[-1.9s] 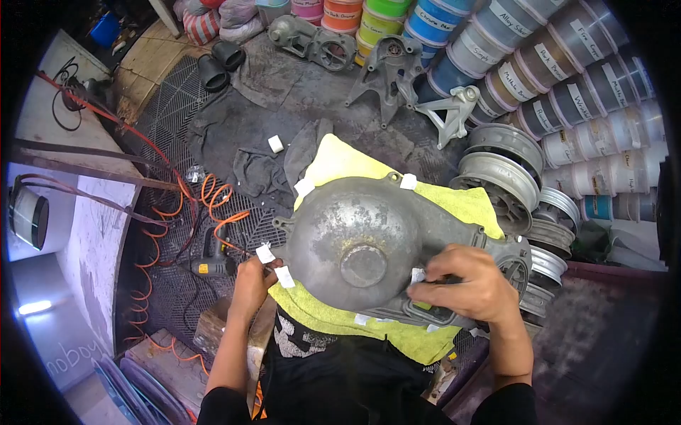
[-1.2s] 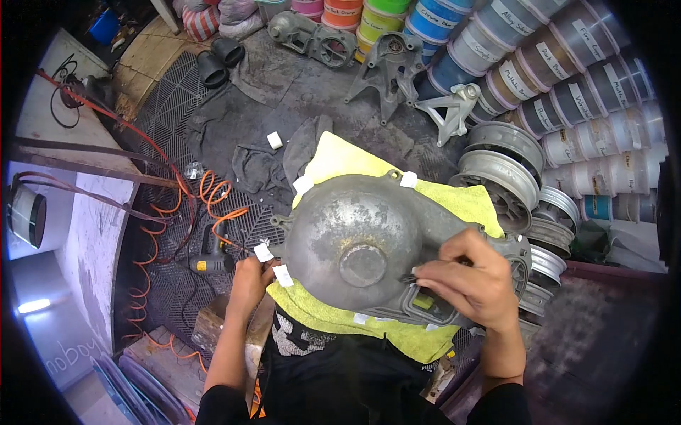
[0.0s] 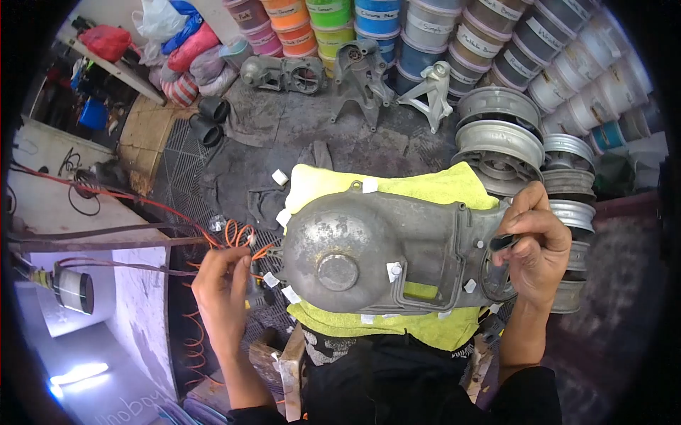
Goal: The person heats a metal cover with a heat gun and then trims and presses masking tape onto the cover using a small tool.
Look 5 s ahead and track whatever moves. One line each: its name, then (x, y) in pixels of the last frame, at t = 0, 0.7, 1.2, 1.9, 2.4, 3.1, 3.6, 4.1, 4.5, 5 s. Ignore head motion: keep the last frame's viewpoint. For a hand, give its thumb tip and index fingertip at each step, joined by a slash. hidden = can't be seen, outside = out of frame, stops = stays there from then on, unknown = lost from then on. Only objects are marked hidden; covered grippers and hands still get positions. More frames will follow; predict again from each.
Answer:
small black trimming tool: (501, 242) (548, 279) (527, 286) (518, 287) (477, 282) (485, 287) (475, 286) (467, 294) (472, 294) (464, 295)
left hand: (247, 263)/(244, 255) (396, 278)/(402, 258) (392, 285)/(400, 273) (406, 337)/(411, 325) (345, 308)/(338, 299) (289, 302)/(288, 294) (284, 298)/(283, 304) (287, 289)/(287, 285) (288, 293)/(285, 291) (286, 290)/(284, 292)
right hand: (520, 255)/(506, 223) (550, 292)/(549, 270) (522, 297)/(530, 279) (511, 299)/(522, 280) (479, 293)/(488, 283) (489, 296)/(496, 285) (481, 297)/(488, 285) (476, 299)/(475, 290) stops

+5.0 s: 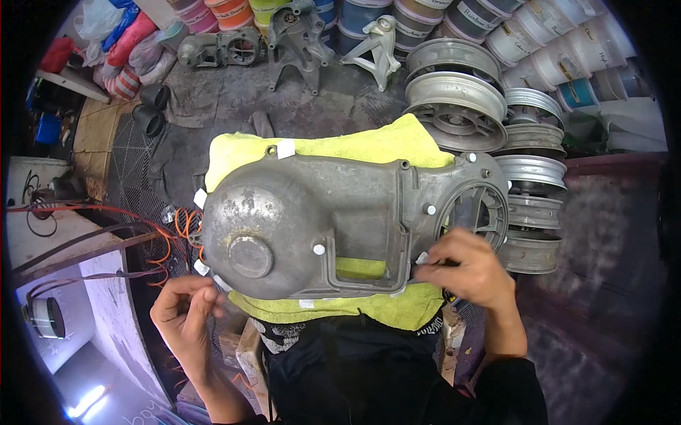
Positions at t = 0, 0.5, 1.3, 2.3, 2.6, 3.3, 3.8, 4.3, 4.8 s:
small black trimming tool: (415, 271) (423, 265) (436, 248) (445, 252) (433, 254) (416, 262) (430, 261) (427, 254) (438, 256)
left hand: (205, 283)/(205, 284) (197, 281)/(205, 286) (198, 284)/(206, 292) (206, 289)/(211, 296) stops
right hand: (435, 278)/(426, 269) (435, 275)/(434, 262) (438, 258)/(446, 253) (449, 261)/(458, 257) (438, 258)/(445, 255) (423, 271)/(427, 260) (438, 267)/(444, 253) (433, 267)/(439, 252) (436, 266)/(450, 258)

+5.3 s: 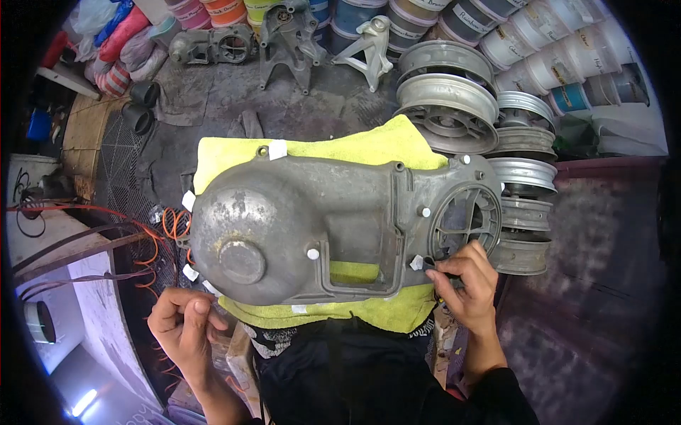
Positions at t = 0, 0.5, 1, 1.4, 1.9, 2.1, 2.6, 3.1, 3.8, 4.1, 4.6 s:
small black trimming tool: (429, 263) (415, 263) (413, 264) (416, 260) (422, 272) (425, 266) (426, 258) (432, 252) (443, 256) (437, 271) (416, 271)
left hand: (193, 293)/(202, 302) (203, 296)/(207, 303) (201, 296)/(207, 304) (206, 295)/(211, 303) (205, 295)/(207, 293) (196, 290)/(189, 276) (195, 287)/(191, 275) (194, 290)/(191, 278) (194, 289)/(193, 278) (193, 291)/(192, 282) (266, 323)/(249, 321)
right hand: (428, 271)/(443, 266) (429, 271)/(433, 256) (430, 267)/(426, 252) (432, 261)/(426, 248) (435, 269)/(428, 257) (434, 264)/(431, 251) (434, 262)/(437, 249) (434, 264)/(437, 249) (441, 268)/(453, 260) (432, 278)/(449, 273) (412, 279)/(428, 278)

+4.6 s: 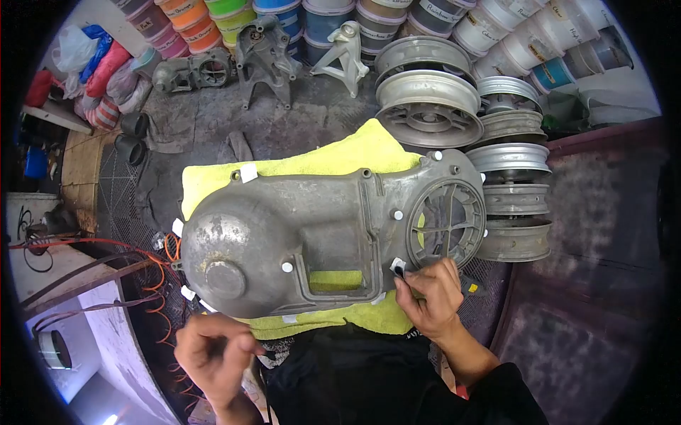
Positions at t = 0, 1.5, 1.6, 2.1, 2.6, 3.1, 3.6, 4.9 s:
small black trimming tool: (399, 272) (462, 277) (462, 277) (421, 266) (403, 259) (411, 261) (476, 258) (508, 254)
white masking tape piece: (398, 263) (398, 263) (398, 263) (399, 268) (393, 266) (397, 265) (416, 275) hidden
left hand: (248, 331)/(235, 331) (388, 278)/(383, 275) (388, 277)/(383, 273) (385, 278)/(382, 273) (386, 273)/(380, 275) (387, 274)/(383, 273) (414, 297)/(412, 291) (184, 309)/(183, 312)
right hand: (397, 280)/(411, 278) (450, 283)/(470, 276) (451, 284)/(470, 274) (429, 282)/(435, 262) (413, 274)/(416, 255) (420, 275)/(424, 257) (480, 267)/(488, 252) (504, 266)/(514, 242)

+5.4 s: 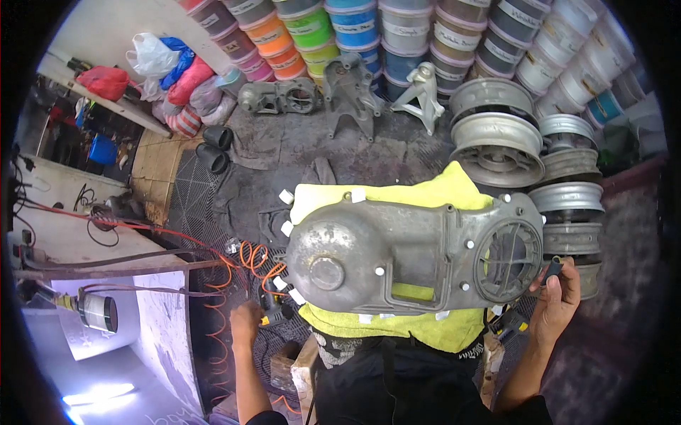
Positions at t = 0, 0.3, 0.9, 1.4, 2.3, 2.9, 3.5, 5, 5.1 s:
small black trimming tool: (553, 270) (514, 236) (341, 204) (344, 184) (336, 195) (341, 184) (348, 198) (343, 187) (337, 196)
left hand: (262, 308)/(255, 312) (265, 303)/(260, 307) (431, 327)/(441, 308) (424, 326)/(430, 313) (423, 328)/(435, 314) (423, 328)/(433, 314) (427, 328)/(434, 316) stops
right hand: (549, 279)/(554, 264) (511, 245)/(517, 224) (358, 201)/(344, 193) (357, 183)/(344, 180) (341, 188)/(333, 191) (344, 172)/(339, 178) (354, 185)/(349, 187) (361, 188)/(344, 180) (360, 194)/(343, 187)

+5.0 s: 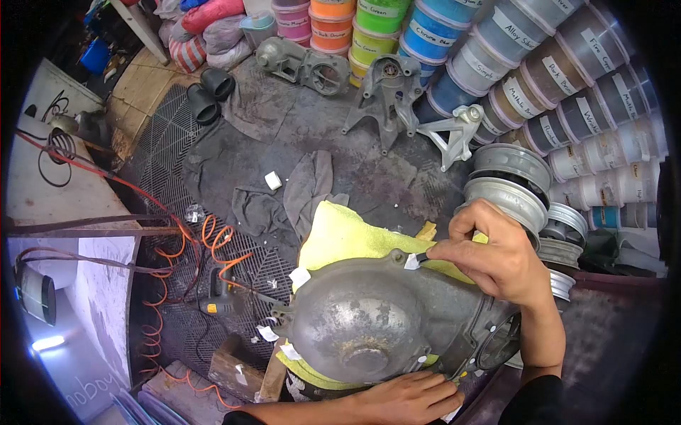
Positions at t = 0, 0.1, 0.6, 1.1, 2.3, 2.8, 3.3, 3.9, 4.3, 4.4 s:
small black trimming tool: (421, 257) (408, 265) (413, 259) (425, 255) (409, 268) (423, 262) (413, 273) (413, 273) (410, 264) (414, 261)
right hand: (442, 267)/(431, 254) (435, 272)/(424, 259) (436, 260)/(423, 246) (436, 262)/(428, 249) (431, 277)/(418, 263) (439, 271)/(426, 263) (434, 274)/(424, 268) (439, 271)/(427, 265) (440, 266)/(429, 255) (437, 267)/(426, 257)

